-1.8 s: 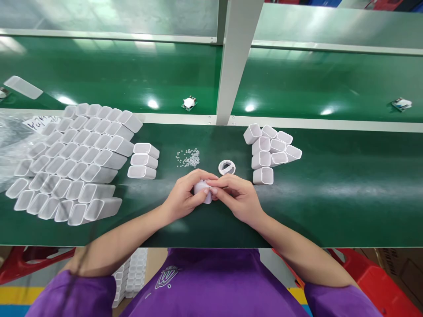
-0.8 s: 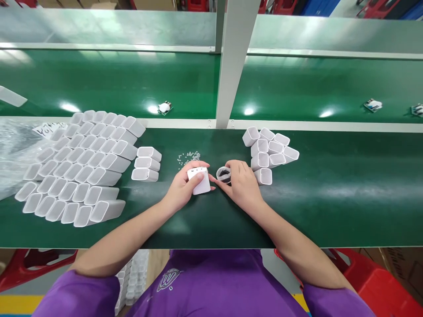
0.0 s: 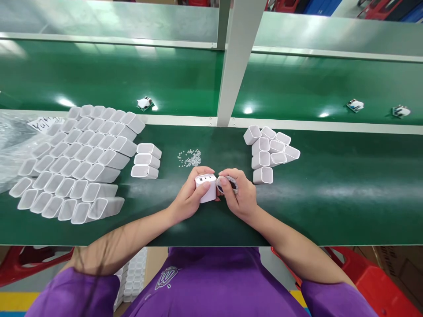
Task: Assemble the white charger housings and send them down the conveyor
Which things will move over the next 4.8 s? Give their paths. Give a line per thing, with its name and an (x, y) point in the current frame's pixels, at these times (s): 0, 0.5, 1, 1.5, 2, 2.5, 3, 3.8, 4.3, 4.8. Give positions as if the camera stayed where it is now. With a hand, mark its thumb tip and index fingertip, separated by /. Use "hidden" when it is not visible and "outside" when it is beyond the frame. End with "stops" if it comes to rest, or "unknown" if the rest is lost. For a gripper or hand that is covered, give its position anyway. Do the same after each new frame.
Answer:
white charger housing: (206, 188) (205, 189) (206, 195) (207, 190) (205, 190) (179, 193) (149, 122) (100, 97) stops
white charger housing: (144, 172) (144, 172) (144, 172) (144, 172) (144, 172) (144, 172) (144, 172) (144, 172) (146, 171) (156, 178)
white ring-shaped tool: (226, 185) (225, 189) (226, 194) (226, 183) (225, 188) (229, 172) (233, 175) stops
left hand: (211, 181)/(212, 174) (211, 190)/(209, 182) (214, 195)/(210, 187) (210, 180)/(209, 177) (211, 187)/(207, 178) (197, 164)/(197, 162) (171, 146)/(185, 146) (136, 144)/(146, 139) (149, 179)/(139, 157) (140, 188)/(144, 168)
right hand: (222, 178)/(219, 177) (221, 183)/(217, 182) (219, 188)/(212, 187) (221, 176)/(217, 175) (219, 181)/(214, 179) (216, 172)/(214, 167) (193, 111)/(184, 109) (200, 148)/(194, 151) (197, 147)/(197, 151) (190, 174)/(190, 175)

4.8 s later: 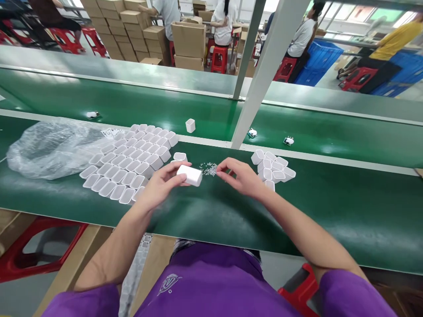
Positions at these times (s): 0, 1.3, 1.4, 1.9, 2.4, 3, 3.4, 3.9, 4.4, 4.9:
white charger housing: (190, 175) (219, 184) (220, 185) (220, 182) (214, 173) (219, 187) (222, 187) (223, 189) stops
left hand: (188, 174)/(189, 164) (225, 183)/(226, 172) (226, 185)/(225, 173) (226, 184)/(222, 171) (222, 176)/(216, 165) (230, 186)/(227, 173) (228, 187)/(229, 174) (232, 194)/(228, 178) (231, 196)/(226, 178) (230, 198)/(227, 179)
right hand: (218, 172)/(217, 174) (237, 178)/(237, 181) (236, 179)/(236, 182) (236, 178)/(234, 180) (227, 208)/(223, 209) (235, 177)/(235, 180) (235, 178)/(233, 180) (234, 178)/(230, 179) (234, 181)/(231, 181) (234, 182)/(231, 180)

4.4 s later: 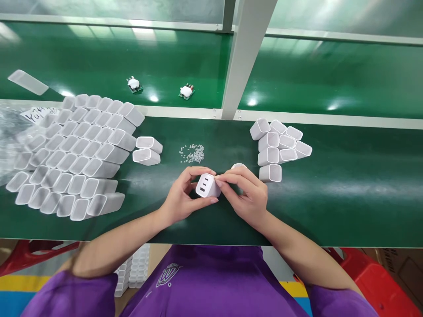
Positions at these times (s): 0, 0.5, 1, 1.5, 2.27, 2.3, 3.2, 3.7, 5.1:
white charger housing: (208, 186) (208, 188) (204, 184) (208, 185) (202, 179) (202, 180) (188, 187) stops
left hand: (217, 200)/(210, 175) (217, 203)/(210, 176) (215, 198)/(209, 170) (215, 198)/(215, 169) (207, 186)/(208, 158) (206, 185)/(208, 159) (196, 183)/(202, 178) (194, 186)/(202, 180) (191, 184)/(200, 179)
right hand: (220, 180)/(215, 182) (220, 182)/(214, 183) (219, 183)/(211, 182) (220, 177)/(216, 179) (216, 184)/(207, 175) (215, 185)/(206, 175) (208, 197)/(195, 184) (208, 201)/(193, 188) (212, 192)/(200, 174)

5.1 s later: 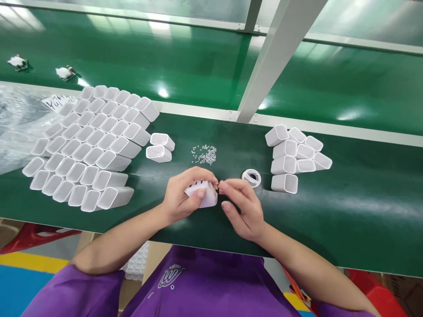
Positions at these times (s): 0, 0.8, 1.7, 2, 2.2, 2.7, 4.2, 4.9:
white charger housing: (204, 195) (205, 207) (211, 207) (207, 208) (204, 211) (212, 218) (225, 186) (223, 185)
white ring-shaped tool: (251, 178) (249, 188) (231, 199) (228, 201) (227, 204) (230, 194) (241, 177) (236, 183)
left hand: (208, 188)/(216, 184) (208, 186)/(215, 186) (215, 197)/(221, 188) (218, 200)/(218, 198) (219, 202)/(219, 200) (218, 191)/(215, 189) (226, 187)/(223, 168) (229, 186)/(224, 183)
right hand: (227, 197)/(220, 179) (235, 179)/(234, 182) (228, 194)/(219, 188) (228, 196)/(216, 190) (227, 197)/(215, 193) (227, 185)/(218, 181) (238, 166)/(233, 165) (237, 173)/(229, 170)

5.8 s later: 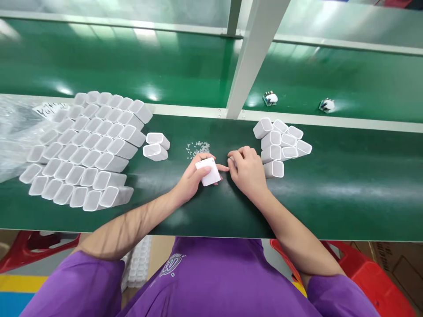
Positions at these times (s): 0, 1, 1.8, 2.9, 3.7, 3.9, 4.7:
white charger housing: (208, 172) (162, 87) (117, 81) stops
white charger housing: (155, 151) (155, 151) (157, 150) (203, 184) (202, 172) (201, 172) (204, 170)
white ring-shaped tool: (233, 162) (244, 160) stops
left hand: (212, 163)/(212, 159) (165, 133)/(171, 133) (161, 150)/(150, 122) (205, 167)/(218, 165) (197, 155)/(202, 157) (197, 156)/(204, 157) (195, 154)/(209, 153)
right hand: (231, 157)/(227, 157) (192, 84)/(186, 79) (207, 143)/(205, 146) (220, 165)/(213, 164) (224, 164)/(222, 166) (226, 160)/(221, 162) (226, 165)/(219, 164)

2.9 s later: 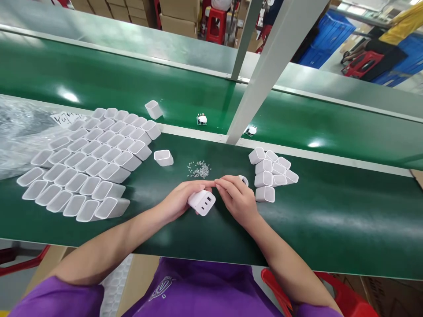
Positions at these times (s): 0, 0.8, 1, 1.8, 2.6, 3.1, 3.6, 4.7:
white charger housing: (202, 202) (202, 190) (202, 190) (204, 189) (214, 194) (213, 195) (211, 194) (205, 189)
left hand: (207, 186)/(218, 185) (202, 175)/(204, 177) (202, 176)/(207, 177) (200, 173)/(211, 173) (216, 206)/(219, 181) (216, 211)/(218, 183) (214, 206)/(214, 180) (212, 189)/(211, 177)
right hand: (220, 185)/(214, 184) (224, 185)/(222, 186) (226, 181)/(222, 183) (226, 185)/(220, 185) (230, 189)/(224, 187) (227, 191)/(223, 189) (223, 193)/(219, 188) (218, 185)/(212, 184)

